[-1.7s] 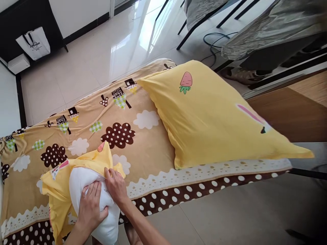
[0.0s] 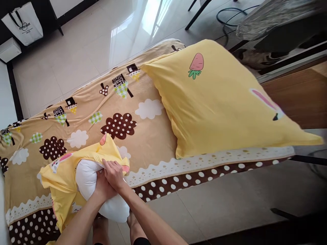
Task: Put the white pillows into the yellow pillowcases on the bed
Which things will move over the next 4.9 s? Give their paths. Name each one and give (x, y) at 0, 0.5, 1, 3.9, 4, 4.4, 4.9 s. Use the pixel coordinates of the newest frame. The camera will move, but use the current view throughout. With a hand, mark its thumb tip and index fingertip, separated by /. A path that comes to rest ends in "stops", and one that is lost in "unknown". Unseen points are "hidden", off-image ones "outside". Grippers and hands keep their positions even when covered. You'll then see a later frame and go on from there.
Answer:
white pillow: (100, 187) (103, 189) (102, 186) (101, 172) (104, 177) (87, 170) (82, 163)
yellow pillowcase with rabbit print: (69, 176) (72, 177) (70, 177) (75, 160) (76, 163) (73, 163) (68, 175)
left hand: (118, 178)/(115, 168) (126, 179)/(126, 170) (111, 178)/(108, 162) (100, 145)/(99, 141) (98, 156)/(99, 153) (111, 184)/(110, 174) (96, 171)/(94, 158)
right hand: (107, 163)/(102, 161) (90, 165)/(90, 169) (110, 155)/(107, 150) (110, 147)/(112, 147) (110, 154)/(113, 154) (102, 153)/(105, 154) (106, 162)/(104, 155)

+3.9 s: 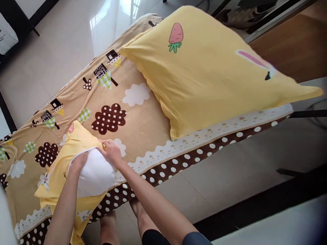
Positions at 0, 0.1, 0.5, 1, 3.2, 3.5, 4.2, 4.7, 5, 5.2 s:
white pillow: (95, 173) (97, 179) (77, 174) (72, 169) (90, 188) (110, 188) (107, 185) (111, 186) (111, 188) (111, 189)
yellow pillowcase with rabbit print: (65, 167) (67, 169) (62, 170) (60, 184) (72, 180) (92, 174) (96, 171) (101, 173) stops
left hand: (89, 146)/(88, 141) (88, 157)/(89, 153) (104, 184)/(102, 174) (88, 173)/(84, 160) (42, 210)/(48, 213) (52, 198)/(56, 203) (58, 208)/(62, 209) (64, 198)/(67, 196) (68, 209)/(73, 210) (64, 215)/(68, 215)
right hand: (100, 146)/(102, 144) (101, 153)/(104, 151) (91, 154)/(96, 154) (98, 161)/(96, 155) (109, 161)/(113, 164) (140, 164)/(144, 170) (110, 183)/(109, 175) (112, 182)/(116, 175) (97, 204)/(91, 191) (97, 211)/(89, 199)

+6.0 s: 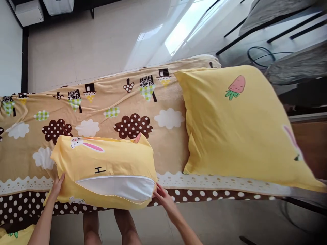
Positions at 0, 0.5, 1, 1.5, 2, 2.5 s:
white pillow: (118, 187) (102, 190) (102, 190) (108, 200) (94, 222) (102, 219)
yellow pillowcase with rabbit print: (105, 170) (88, 171) (89, 172) (92, 178) (92, 193) (101, 190)
left hand: (59, 173)/(58, 169) (34, 180)/(35, 186) (83, 186)/(85, 178) (106, 182)/(112, 176) (109, 223)/(111, 229) unknown
right hand: (155, 192)/(154, 185) (153, 187)/(153, 187) (145, 184)/(137, 183) (143, 189)/(144, 185) (128, 154)/(127, 154) (154, 146)/(147, 148)

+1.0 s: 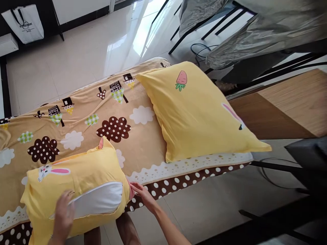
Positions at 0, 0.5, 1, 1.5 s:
white pillow: (92, 201) (98, 210) (86, 239) (90, 233)
yellow pillowcase with rabbit print: (77, 185) (80, 192) (82, 208) (88, 201)
left hand: (71, 202)/(73, 193) (94, 192)/(99, 184) (105, 237)/(108, 243) unknown
right hand: (130, 184)/(126, 184) (130, 190)/(131, 185) (111, 158)/(111, 158) (129, 146)/(125, 149)

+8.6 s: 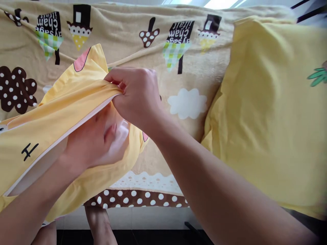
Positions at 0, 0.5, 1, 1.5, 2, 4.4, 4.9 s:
white pillow: (61, 153) (77, 152) (93, 150) (72, 157) (81, 135) (107, 151) hidden
yellow pillowcase with rabbit print: (64, 129) (58, 126) (54, 141) (56, 153) (102, 160) (119, 145) (118, 147)
right hand: (115, 95)/(112, 95) (113, 96)/(108, 96) (118, 141)/(133, 115) (134, 152)/(122, 143) (86, 125)/(101, 90) (47, 89)/(45, 86) unknown

